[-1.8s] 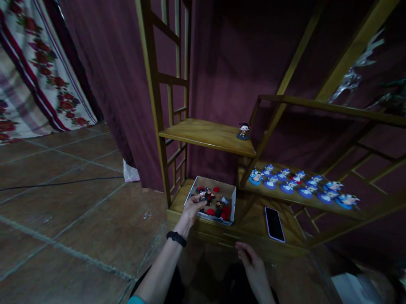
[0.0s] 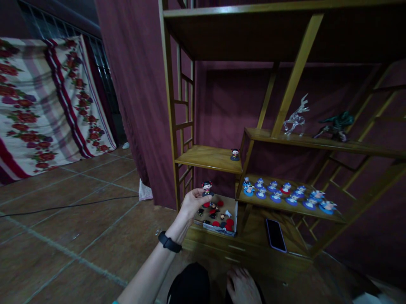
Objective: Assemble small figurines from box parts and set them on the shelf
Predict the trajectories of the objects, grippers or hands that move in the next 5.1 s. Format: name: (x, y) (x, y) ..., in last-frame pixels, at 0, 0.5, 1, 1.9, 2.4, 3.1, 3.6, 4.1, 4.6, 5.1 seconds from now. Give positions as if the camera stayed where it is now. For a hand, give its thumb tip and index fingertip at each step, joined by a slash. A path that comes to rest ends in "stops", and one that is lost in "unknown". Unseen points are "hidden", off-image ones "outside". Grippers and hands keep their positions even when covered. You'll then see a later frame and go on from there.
small black-haired figurine on dark base: (207, 189) (210, 188) (211, 202) (219, 215) (219, 213) (215, 208) (208, 195) (202, 182) (206, 182) (211, 186)
left hand: (212, 198)/(207, 192) (212, 199)/(212, 192) (217, 212)/(211, 201) (225, 228)/(219, 215) (224, 225)/(218, 215) (220, 219)/(215, 213) (213, 207)/(208, 200) (206, 193)/(199, 182) (209, 192)/(202, 183) (209, 196)/(209, 189)
right hand: (233, 278)/(227, 275) (236, 279)/(230, 275) (233, 237)/(230, 230) (221, 219)/(219, 218) (226, 219)/(223, 214) (228, 225)/(226, 219) (243, 279)/(234, 269) (245, 278)/(240, 273) (247, 279)/(242, 275) (249, 279)/(242, 275)

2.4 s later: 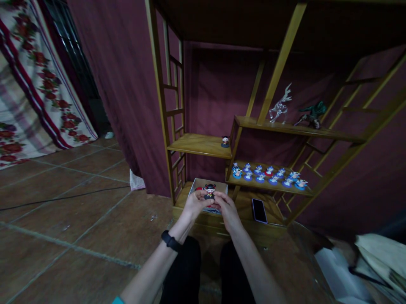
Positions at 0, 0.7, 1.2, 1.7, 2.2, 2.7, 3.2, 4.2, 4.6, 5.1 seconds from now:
small black-haired figurine on dark base: (210, 193) (206, 189) (200, 177) (194, 166) (198, 165) (202, 169) (206, 185) (218, 212) (215, 222) (216, 215)
left hand: (214, 202)/(210, 195) (210, 197)/(207, 193) (204, 187)/(200, 181) (198, 175)/(191, 166) (201, 175)/(194, 167) (201, 177)/(201, 172) (208, 195)/(205, 188) (215, 217)/(212, 207) (213, 218)/(213, 213) (214, 218)/(213, 217)
right hand: (216, 196)/(214, 193) (218, 202)/(216, 197) (230, 244)/(223, 238) (232, 244)/(228, 241) (234, 244)/(229, 242) (235, 244)/(230, 242) (228, 225)/(225, 220) (218, 217)/(218, 211) (219, 225)/(218, 220) (218, 221)/(217, 216)

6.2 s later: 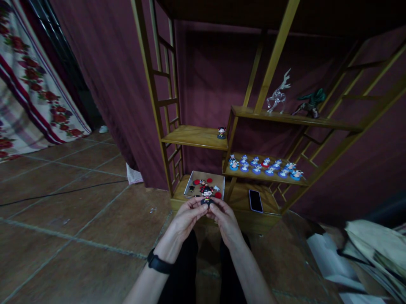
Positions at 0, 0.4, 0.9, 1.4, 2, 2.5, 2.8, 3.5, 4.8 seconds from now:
small black-haired figurine on dark base: (207, 197) (207, 197) (208, 200) (210, 209) (209, 212) stops
left hand: (208, 207)/(207, 199) (209, 207)/(208, 198) (212, 210)/(210, 202) (214, 218)/(214, 213) (211, 219)/(211, 212) (211, 221)/(207, 214) (211, 222)/(208, 212) (211, 219)/(211, 215) (206, 216)/(207, 211)
right hand: (213, 206)/(211, 199) (212, 206)/(212, 199) (213, 208)/(214, 201) (215, 215)/(215, 210) (214, 219)/(214, 214) stops

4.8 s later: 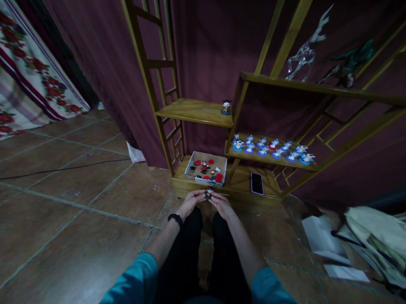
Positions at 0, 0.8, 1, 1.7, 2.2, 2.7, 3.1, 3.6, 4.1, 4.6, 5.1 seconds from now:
small black-haired figurine on dark base: (208, 194) (209, 193) (208, 192) (207, 193) (207, 192) (208, 191) (207, 192) (207, 193) (205, 194) (201, 189) (194, 173)
left hand: (205, 196)/(207, 191) (207, 198)/(209, 191) (208, 198)/(210, 192) (208, 198)/(210, 194) (208, 199)/(211, 194) (208, 198)/(210, 193) (209, 199)/(210, 193) (210, 201)/(209, 194) (210, 201)/(206, 193) (205, 196)/(205, 190) (199, 181)/(197, 173)

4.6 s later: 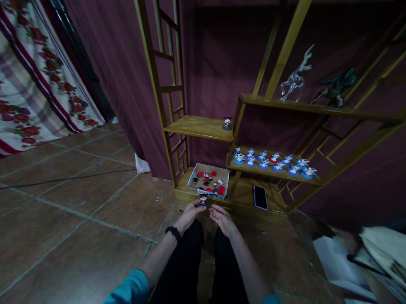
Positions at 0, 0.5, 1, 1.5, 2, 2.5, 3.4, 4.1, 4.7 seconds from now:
small black-haired figurine on dark base: (203, 201) (197, 185) (186, 162) (188, 156) (194, 161) (197, 168) (206, 179) (218, 205) (222, 210)
left hand: (206, 208)/(207, 203) (201, 193)/(200, 184) (191, 170)/(184, 164) (192, 166)/(187, 161) (196, 170)/(191, 163) (196, 175)/(196, 168) (207, 187)/(203, 182) (212, 211)/(217, 202) (212, 217)/(220, 205)
right hand: (215, 212)/(213, 207) (217, 214)/(216, 209) (226, 222)/(222, 217) (228, 225)/(223, 223) (227, 224)/(224, 224) (227, 223)/(225, 225) (225, 215)/(224, 211) (216, 210)/(216, 204) (217, 214)/(218, 207)

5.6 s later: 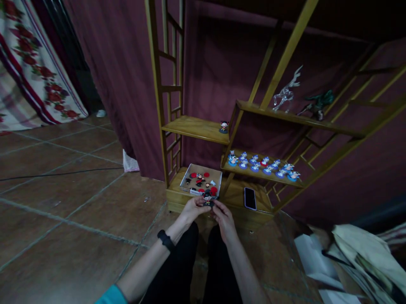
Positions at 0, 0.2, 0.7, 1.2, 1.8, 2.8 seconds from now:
small black-haired figurine on dark base: (207, 198) (208, 199) (208, 193) (207, 186) (206, 183) (211, 147)
left hand: (212, 209)/(210, 202) (211, 207)/(208, 199) (210, 203)/(208, 195) (208, 194)/(206, 188) (209, 192)/(204, 183) (216, 157)/(209, 147)
right hand: (216, 208)/(215, 202) (216, 207)/(214, 200) (213, 203)/(214, 196) (213, 195)/(212, 189) (214, 192)/(212, 186) (220, 216)/(218, 212)

